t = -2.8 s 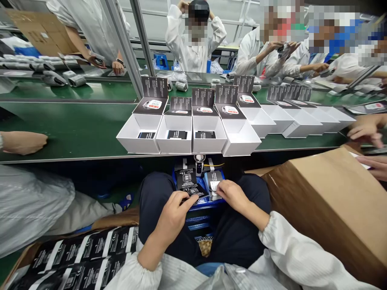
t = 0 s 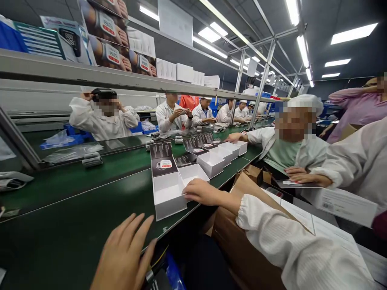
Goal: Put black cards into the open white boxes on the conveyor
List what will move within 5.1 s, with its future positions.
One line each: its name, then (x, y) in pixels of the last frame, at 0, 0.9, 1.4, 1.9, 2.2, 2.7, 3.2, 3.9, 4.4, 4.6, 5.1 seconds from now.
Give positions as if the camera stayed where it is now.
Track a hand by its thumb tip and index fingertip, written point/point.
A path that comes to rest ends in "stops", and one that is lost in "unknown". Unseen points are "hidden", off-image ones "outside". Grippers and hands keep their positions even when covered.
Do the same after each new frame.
open white box: (168, 195) (81, 271) outside outside stops
open white box: (193, 178) (142, 228) (81, 287) outside stops
open white box: (211, 164) (155, 217) (146, 238) (132, 253) stops
open white box: (224, 155) (186, 190) (181, 210) (177, 209) stops
black printed cards: hidden hidden hidden hidden hidden hidden outside outside outside (74, 285) (74, 285)
right hand: (183, 199)/(179, 195) (171, 225)/(180, 212) (163, 239)/(169, 229) outside outside outside outside outside outside outside outside

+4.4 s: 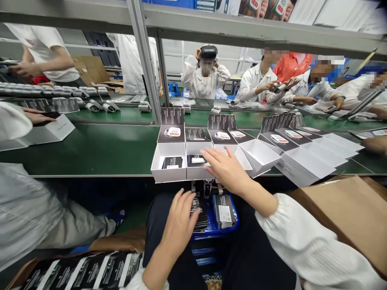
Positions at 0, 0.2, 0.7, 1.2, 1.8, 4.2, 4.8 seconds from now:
open white box: hidden hidden hidden hidden hidden (264, 148) (271, 143)
black printed cards: hidden (195, 203) (212, 222) (227, 162) (139, 157) stops
black printed cards: hidden hidden hidden hidden (193, 217) (152, 157) (152, 157)
left hand: (195, 206)/(195, 193) (188, 223)/(196, 208) (200, 226)/(214, 219) (201, 212)/(202, 198) (196, 227)/(208, 222) (232, 142)/(234, 143) (207, 164)/(210, 150)
right hand: (211, 164)/(204, 157) (220, 209)/(220, 205) (228, 214)/(231, 221) (242, 169)/(235, 163) (227, 215)/(229, 218) (289, 159)/(281, 164) (266, 143)/(264, 135)

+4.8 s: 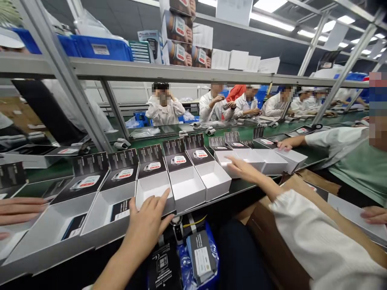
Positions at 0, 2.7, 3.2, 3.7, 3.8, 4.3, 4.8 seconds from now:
open white box: (154, 193) (110, 232) stops
open white box: (231, 164) hidden hidden (212, 209) stops
black printed cards: hidden outside outside outside outside (138, 226) (138, 226)
black printed cards: hidden hidden hidden hidden hidden (168, 274) outside
left hand: (167, 210)/(170, 191) outside unknown

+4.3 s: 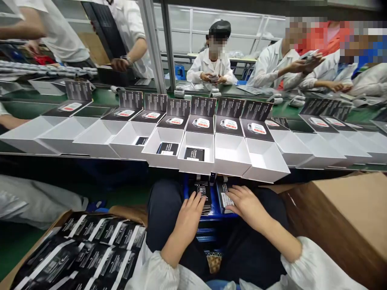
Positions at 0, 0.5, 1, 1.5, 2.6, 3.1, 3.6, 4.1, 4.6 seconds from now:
open white box: (197, 153) (197, 153) (197, 153) (197, 153) (163, 152) (125, 157) (84, 138) stops
open white box: (232, 155) (232, 155) (232, 155) (232, 155) (199, 159) (160, 159) (120, 135) stops
open white box: (267, 161) (267, 161) (267, 161) (267, 161) (267, 161) (202, 147) (156, 138) stops
open white box: hidden hidden hidden hidden hidden hidden (258, 143) (259, 144) (198, 133)
open white box: hidden hidden hidden hidden hidden hidden (294, 150) (294, 150) (235, 141)
open white box: hidden hidden hidden hidden hidden hidden (337, 137) (316, 153) (263, 143)
open white box: hidden hidden hidden hidden hidden hidden (376, 129) (357, 149) (307, 142)
black printed cards: (194, 154) (194, 154) (194, 154) (194, 154) (194, 154) (121, 160) hidden hidden hidden
black printed cards: (201, 193) (208, 203) (225, 148) (223, 155) (223, 155) (161, 159) (135, 125) (135, 125) hidden
black printed cards: hidden hidden hidden (203, 194) (258, 146) hidden hidden hidden (159, 139)
left hand: (191, 212)/(204, 199) (205, 211)/(215, 207) (206, 200)/(215, 193) (195, 203)/(207, 197) (192, 171)/(184, 165) (157, 169)/(144, 167) unknown
right hand: (229, 199)/(226, 196) (231, 197)/(231, 202) (246, 162)/(238, 155) (231, 200)/(230, 202) (262, 159)/(260, 151) unknown

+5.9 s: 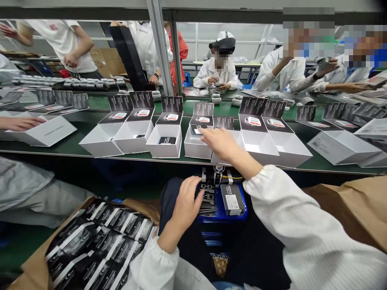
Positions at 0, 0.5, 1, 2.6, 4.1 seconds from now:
black printed cards: (198, 130) (193, 140) stops
black printed cards: hidden (208, 199) (228, 201) (214, 147) (214, 147)
left hand: (198, 193)/(200, 181) (205, 212)/(209, 203) (216, 205)/(224, 200) (207, 214)/(217, 212) (215, 206)/(225, 205)
right hand: (204, 139)/(199, 135) (240, 214)/(232, 210) (238, 203)/(229, 199) (236, 204)/(235, 210) (245, 197)/(242, 200)

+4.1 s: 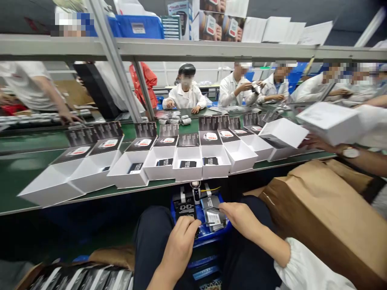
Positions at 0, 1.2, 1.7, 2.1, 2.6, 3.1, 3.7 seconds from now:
open white box: (160, 163) (160, 163) (160, 163) (160, 163) (163, 162) (126, 173) hidden
open white box: (187, 163) (187, 163) (187, 163) (187, 163) (187, 163) (156, 173) (61, 169)
open white box: (215, 161) (215, 161) (215, 161) (215, 161) (215, 161) (186, 170) (95, 167)
open white box: (241, 156) (241, 156) (241, 156) (241, 156) (241, 156) (206, 164) (125, 164)
open white box: (259, 147) (259, 147) (259, 147) (259, 147) (263, 147) (217, 155) (161, 165)
black printed cards: (164, 163) (164, 163) (164, 163) (164, 163) (164, 163) (134, 171) hidden
black printed cards: (188, 164) (188, 164) (188, 164) (188, 164) (188, 164) (163, 175) hidden
black printed cards: (210, 161) (210, 161) (210, 161) (210, 161) (210, 161) (185, 171) (102, 170)
black printed cards: (204, 219) (238, 156) (238, 156) (238, 156) (238, 156) (208, 165) (133, 167)
black printed cards: hidden (190, 215) (195, 224) (221, 213) (259, 144) (218, 152) (162, 164)
left hand: (194, 228)/(203, 223) (181, 231)/(191, 220) (185, 228)/(194, 223) (214, 210)/(222, 203) (172, 175)/(170, 162) (139, 185)/(133, 171) (115, 188)/(104, 169)
right hand: (224, 209)/(222, 213) (216, 221)/(212, 216) (221, 220)/(218, 218) (230, 210)/(220, 205) (263, 149)/(257, 148) unknown

